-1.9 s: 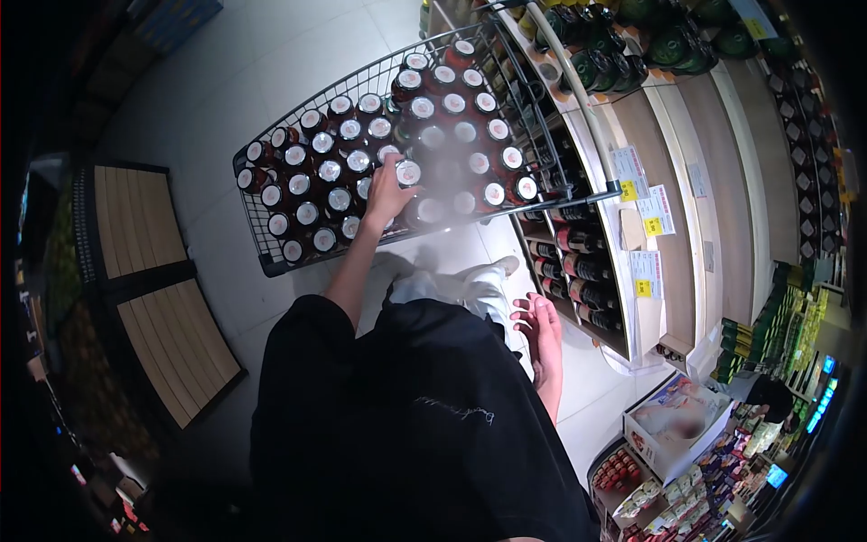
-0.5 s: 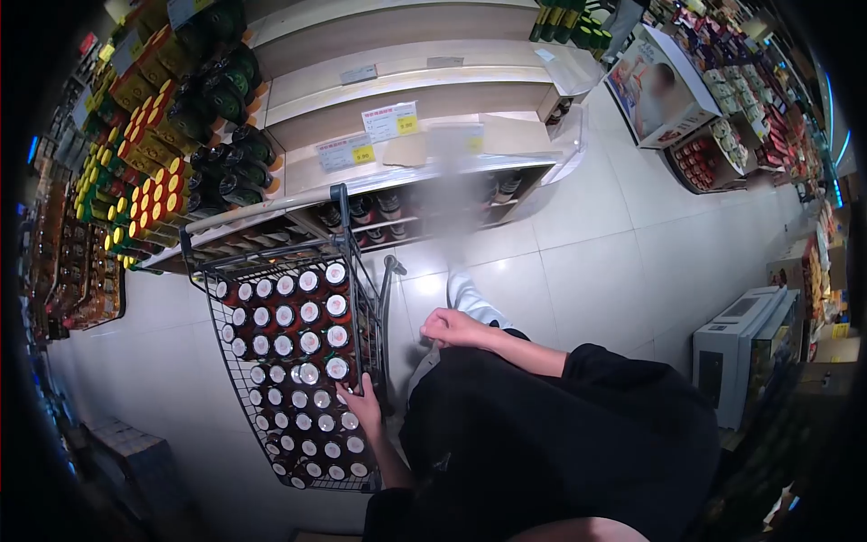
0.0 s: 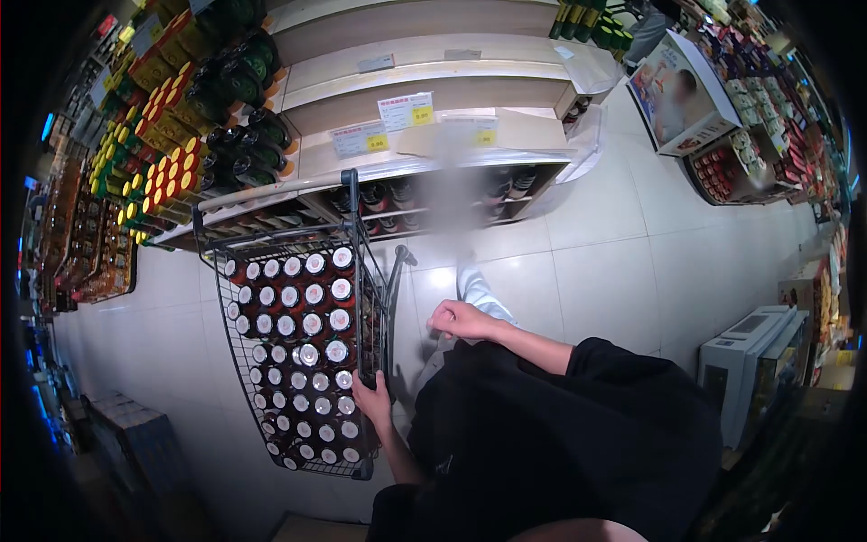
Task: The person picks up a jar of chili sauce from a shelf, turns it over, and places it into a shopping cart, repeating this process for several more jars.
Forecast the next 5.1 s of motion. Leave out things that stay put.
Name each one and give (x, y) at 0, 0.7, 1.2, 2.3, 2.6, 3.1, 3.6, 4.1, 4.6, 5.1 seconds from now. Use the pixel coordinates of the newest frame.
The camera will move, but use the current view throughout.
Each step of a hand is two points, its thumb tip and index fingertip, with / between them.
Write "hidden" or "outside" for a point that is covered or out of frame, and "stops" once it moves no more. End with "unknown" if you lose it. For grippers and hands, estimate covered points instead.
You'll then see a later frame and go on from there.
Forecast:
metal shopping cart: (298, 339) (302, 344) (297, 350) (343, 366) (367, 370) (405, 358) (446, 359) (480, 336) (517, 324) (547, 310)
left hand: (380, 373)/(356, 368) (381, 378)/(356, 376) (379, 387)/(358, 388) (438, 386)/(410, 398) (470, 378)/(429, 397) (500, 371)/(468, 387) (525, 366)/(500, 383) (555, 351)/(530, 369) (581, 334)/(565, 351) (603, 313)/(591, 332)
right hand: (429, 321)/(434, 320) (362, 247)/(346, 236) (367, 257)/(352, 243) (439, 256)/(430, 251) (461, 254)/(453, 246) (505, 245)/(499, 237) (537, 246)/(529, 245) (566, 234)/(560, 234) (582, 219)/(577, 216) (599, 210)/(596, 206)

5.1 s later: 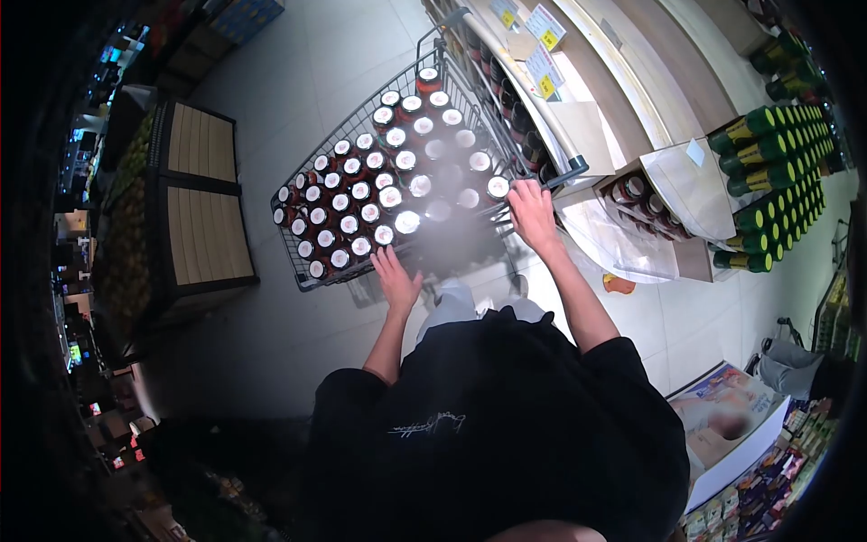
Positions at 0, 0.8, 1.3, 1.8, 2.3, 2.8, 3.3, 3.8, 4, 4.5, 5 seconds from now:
white-lidded chili sauce jar: hidden hidden hidden hidden hidden hidden (640, 239) (616, 251) (592, 241) (535, 233) (446, 213)
left hand: (418, 273)/(389, 246) (428, 278)/(402, 250) (476, 282)/(480, 266) (632, 228)/(644, 208) (632, 200)/(638, 183) (633, 199)/(645, 190) (641, 254)/(643, 221) (629, 207)/(618, 215) (585, 191)/(587, 209) (495, 193)/(529, 192) (391, 180)/(445, 166)
right hand: (514, 212)/(511, 198) (516, 220)/(519, 208) (524, 236)/(527, 231) (604, 304)/(610, 302) (639, 333)/(639, 334) (635, 320)/(636, 318) (643, 282)/(633, 280) (641, 248)/(597, 256) (622, 237)/(577, 248) (564, 222)/(513, 239) (469, 231)/(461, 210)

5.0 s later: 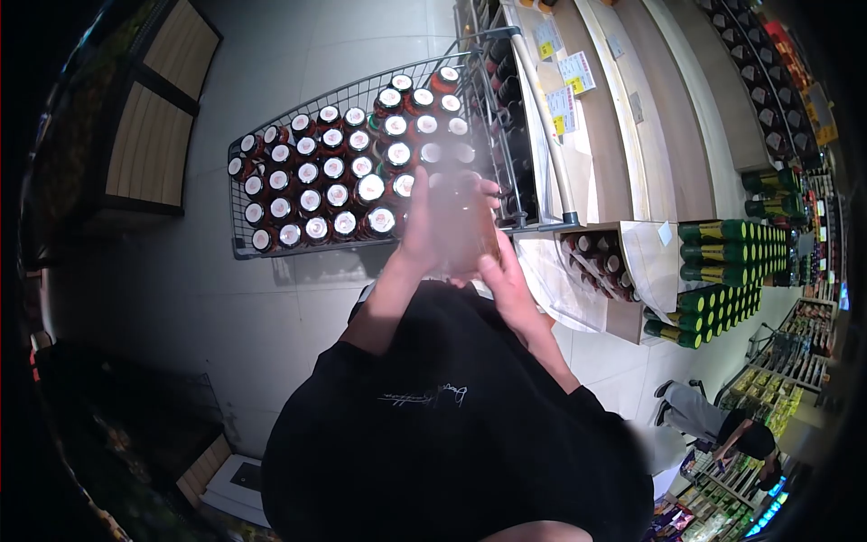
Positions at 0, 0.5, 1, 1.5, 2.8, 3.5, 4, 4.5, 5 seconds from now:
white-lidded chili sauce jar: (461, 224) (433, 219) (439, 247) (338, 163) (363, 162) hidden hidden hidden hidden
left hand: (412, 167)/(476, 176) (373, 168)/(433, 169) (394, 212)/(421, 208) (338, 155)/(324, 141) (390, 150)/(385, 144) (599, 304)/(617, 290) (600, 272)/(611, 255) (604, 269)/(612, 251) (607, 268)/(604, 260)
right hand: (482, 251)/(472, 225) (416, 261)/(456, 207) (429, 270)/(454, 228) (445, 268)/(457, 246) (499, 300)/(511, 281) (561, 341)/(571, 332) (582, 364)/(586, 362) (583, 367)/(588, 366) (581, 357)/(588, 352)

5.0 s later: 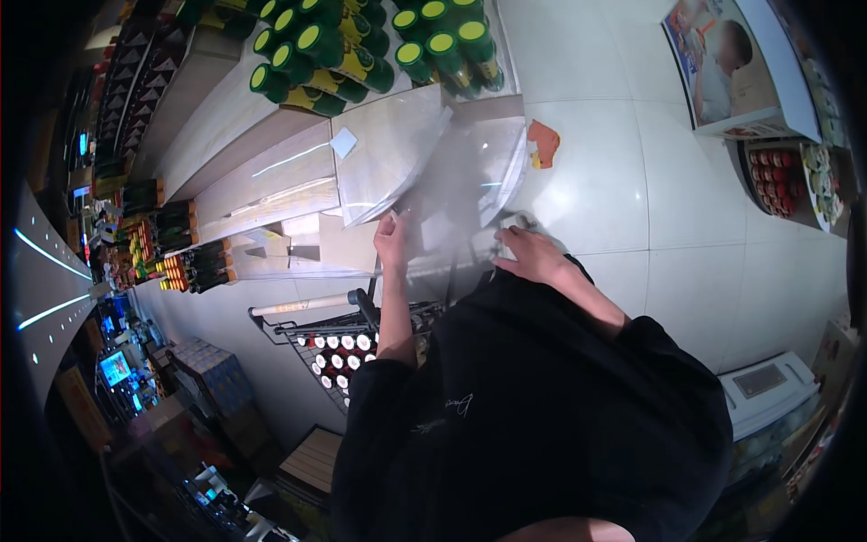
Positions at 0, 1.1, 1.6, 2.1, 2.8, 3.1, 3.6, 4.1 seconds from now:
white-lidded chili sauce jar: hidden (386, 304) (338, 354) (327, 384) (348, 431) (369, 432) (356, 436) (340, 408)
left hand: (403, 215)/(399, 211) (320, 275)/(353, 252) (274, 364)/(292, 317) (299, 404)/(295, 363) (336, 442)/(324, 425) (355, 447)/(350, 428) (354, 442)/(351, 436) (343, 403)/(332, 408)
right hand: (500, 261)/(501, 238) (400, 276)/(378, 315) (354, 338)/(356, 359) (355, 404)/(329, 370) (369, 439)/(349, 420) (379, 436)/(369, 417) (379, 422)/(376, 412) (386, 394)/(385, 382)

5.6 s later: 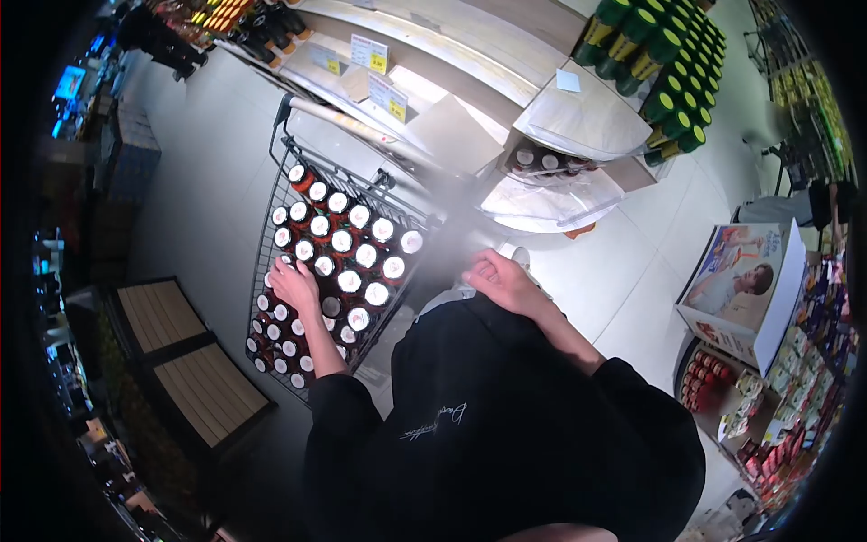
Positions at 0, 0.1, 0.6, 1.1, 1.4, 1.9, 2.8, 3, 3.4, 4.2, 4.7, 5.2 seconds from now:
white-lidded chili sauce jar: hidden hidden hidden hidden hidden hidden hidden (584, 209) (661, 218) (585, 193) (476, 209) (365, 246)
left hand: (298, 263)/(279, 258) (312, 249)/(295, 241) (537, 205)/(543, 193) (582, 186)/(583, 164) (591, 167)/(589, 145) (579, 163)/(573, 140) (570, 172)/(565, 170) (588, 176)/(586, 182) (672, 177)/(665, 182) (567, 138)/(601, 165) (477, 209)/(467, 176) (280, 272)/(326, 215)
right hand: (467, 278)/(472, 268) (476, 274)/(479, 264) (553, 250)/(556, 242) (617, 243)/(615, 239) (625, 239)/(623, 235) (625, 256)/(625, 251) (623, 256)/(617, 250) (635, 241)/(616, 240) (696, 237)/(662, 217) (620, 209)/(558, 205) (519, 218)/(467, 255) (382, 275)/(387, 248)

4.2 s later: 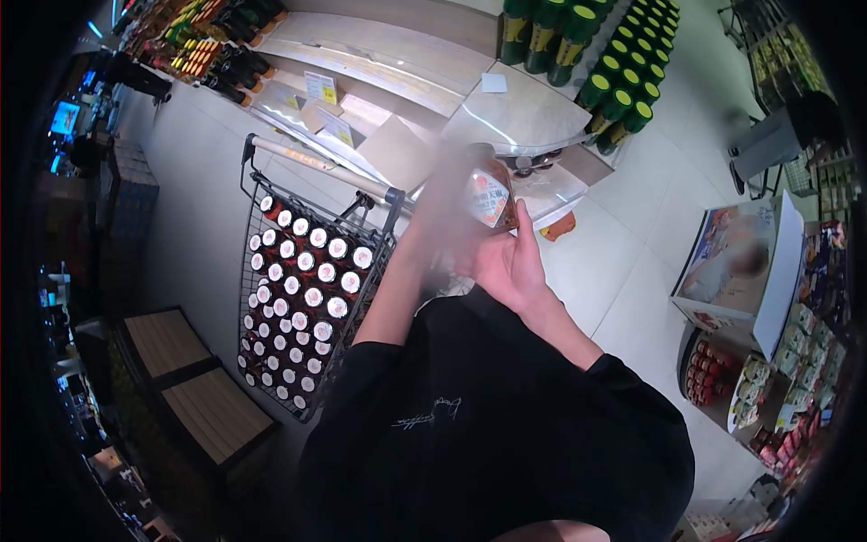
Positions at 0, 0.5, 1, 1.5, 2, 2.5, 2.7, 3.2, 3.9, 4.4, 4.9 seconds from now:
white-lidded chili sauce jar: (486, 191) (376, 222) (283, 263) (261, 300) (250, 312) (237, 324) (241, 317) (279, 323) (234, 306) (252, 284) (253, 286)
left hand: (449, 141)/(498, 160) (372, 222)/(373, 193) (223, 287)/(254, 240) (225, 316)/(229, 280) (219, 330)/(221, 299) (209, 337)/(208, 315) (210, 331)/(211, 307) (254, 336)/(261, 319) (234, 303)/(221, 308) (246, 279)/(243, 280) (233, 288)/(244, 282)
right hand: (521, 202)/(454, 208) (402, 226)/(357, 264) (295, 286)/(305, 264) (287, 338)/(272, 290) (277, 340)/(262, 301) (260, 354)/(247, 314) (262, 345)/(247, 307) (274, 318)/(278, 321) (344, 307)/(348, 306) (361, 294)/(364, 291) (358, 292)/(362, 289)

